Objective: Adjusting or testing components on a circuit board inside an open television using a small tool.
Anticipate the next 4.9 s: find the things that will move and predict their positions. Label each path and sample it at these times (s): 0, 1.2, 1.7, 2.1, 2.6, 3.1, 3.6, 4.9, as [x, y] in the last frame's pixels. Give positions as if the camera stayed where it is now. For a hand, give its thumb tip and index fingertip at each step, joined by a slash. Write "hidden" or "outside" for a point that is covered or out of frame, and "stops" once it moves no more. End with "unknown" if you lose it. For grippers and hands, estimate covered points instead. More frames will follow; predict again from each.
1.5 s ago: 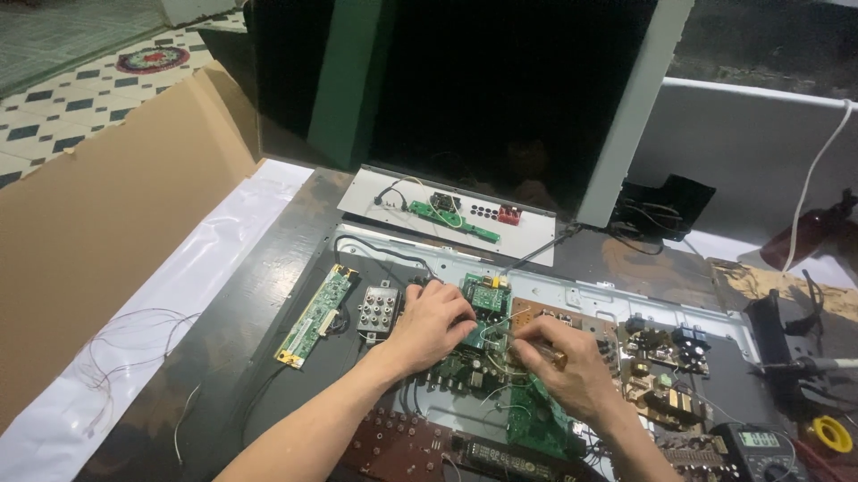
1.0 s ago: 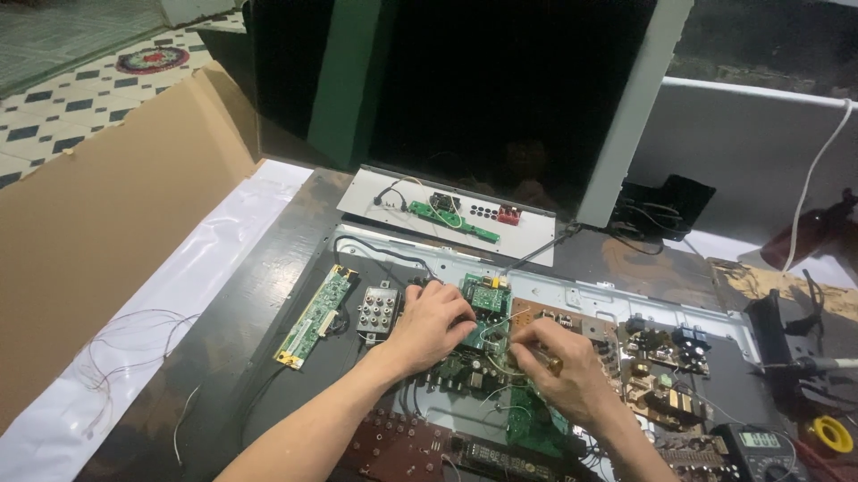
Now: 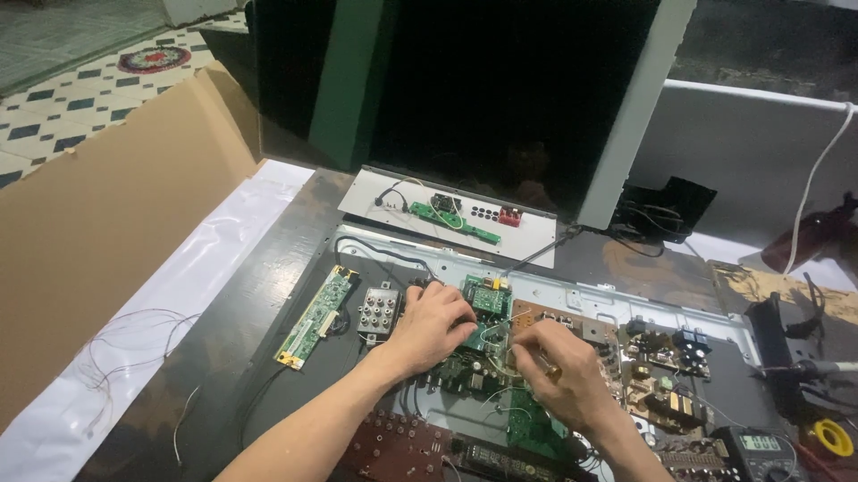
left hand: [476, 326]/[469, 326] [477, 327]/[473, 319] [475, 327]/[493, 308] stops

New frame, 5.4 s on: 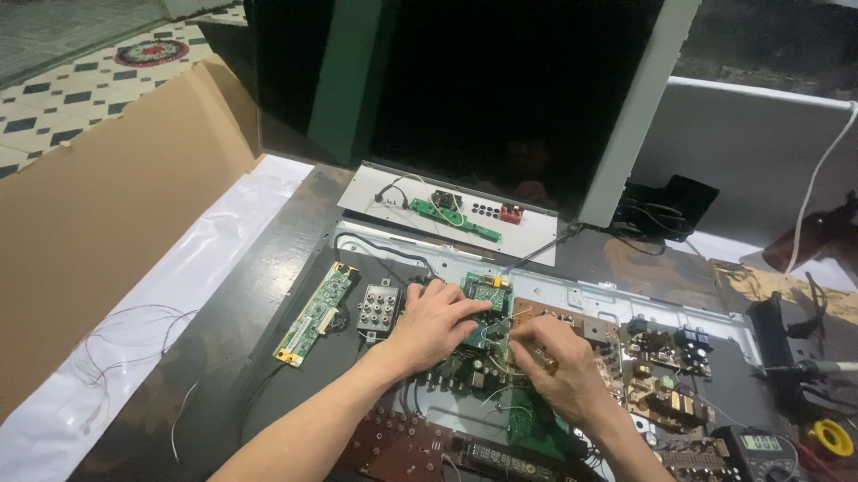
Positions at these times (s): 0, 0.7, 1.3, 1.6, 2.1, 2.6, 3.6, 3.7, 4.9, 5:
small screwdriver with amber handle: [534, 351] [541, 349] [541, 348] [541, 348] [542, 339] [546, 332] [538, 349] stops
left hand: [475, 324]/[489, 305] [475, 324]/[489, 305] [475, 325]/[490, 305] [476, 325]/[490, 305] [475, 324]/[490, 305] [475, 325]/[489, 304] [477, 325]/[481, 306] [477, 326]/[477, 309] stops
right hand: [516, 349]/[513, 344] [520, 347]/[519, 344] [522, 346]/[517, 347] [521, 345]/[518, 346] [520, 341]/[517, 341] [535, 329]/[530, 331] [521, 343]/[518, 343] [520, 344]/[517, 345] [512, 348]/[509, 344] [511, 348]/[507, 344]

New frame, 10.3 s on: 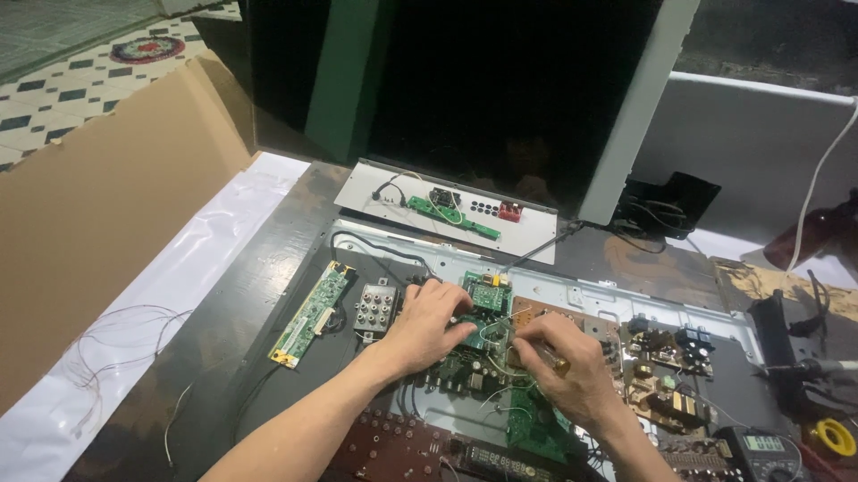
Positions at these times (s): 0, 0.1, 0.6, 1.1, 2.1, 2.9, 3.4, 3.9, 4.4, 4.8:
small screwdriver with amber handle: [539, 348] [539, 348] [538, 352] [537, 351] [532, 350] [530, 346] [533, 349] [563, 335] [553, 337] [540, 342]
left hand: [475, 327]/[470, 314] [475, 328]/[471, 313] [475, 327]/[470, 312] [475, 328]/[471, 313] [474, 327]/[471, 313] [478, 328]/[473, 315] [467, 308]/[469, 306] [457, 302]/[458, 306] [477, 331]/[470, 322] [480, 340]/[468, 322]
right hand: [515, 347]/[516, 346] [518, 347]/[517, 345] [518, 347]/[516, 347] [517, 347]/[515, 350] [510, 346]/[511, 346] [510, 342]/[512, 345] [513, 346]/[511, 346] [540, 327]/[539, 333] [534, 333]/[534, 335] [522, 339]/[521, 338]

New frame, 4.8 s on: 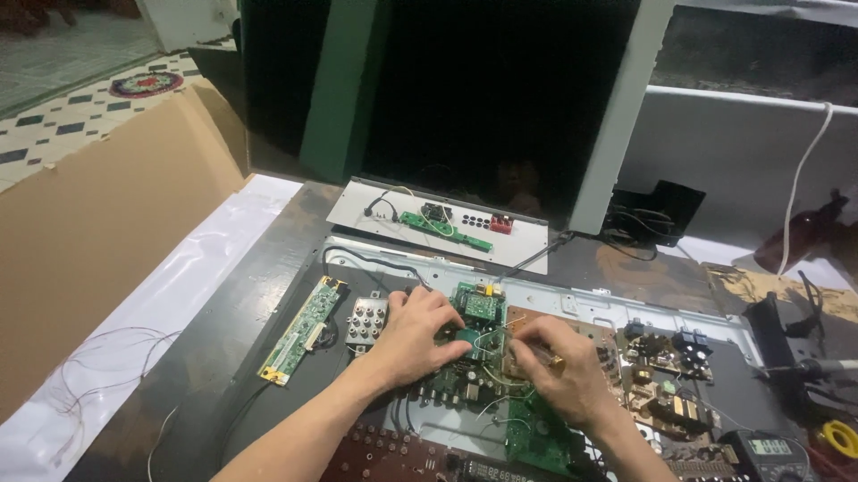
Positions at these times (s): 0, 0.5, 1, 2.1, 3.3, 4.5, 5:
small screwdriver with amber handle: [535, 349] [534, 351] [539, 352] [528, 355] [530, 356] [522, 363] [519, 365]
right hand: [516, 347]/[515, 347] [513, 348]/[513, 352] [516, 350]/[518, 355] [505, 352]/[507, 351] [508, 354]/[508, 355] [500, 358]/[500, 359] [497, 360]/[499, 362]

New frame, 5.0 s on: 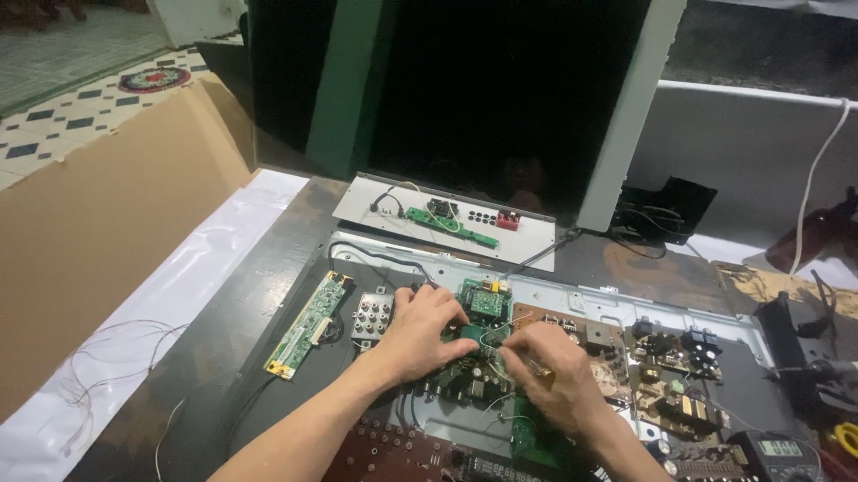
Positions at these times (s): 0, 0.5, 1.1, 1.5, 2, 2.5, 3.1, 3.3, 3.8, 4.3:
small screwdriver with amber handle: [526, 361] [529, 355] [520, 367] [531, 355] [542, 349] [540, 349] [539, 350] [540, 349] [556, 347] [540, 348]
right hand: [504, 356]/[505, 358] [509, 354]/[507, 349] [499, 361]/[501, 366] [507, 354]/[504, 349] [520, 348]/[518, 349] [518, 347]/[516, 348] [515, 350]/[515, 350] [517, 349]/[517, 351] [532, 341]/[531, 345] [520, 347]/[519, 349]

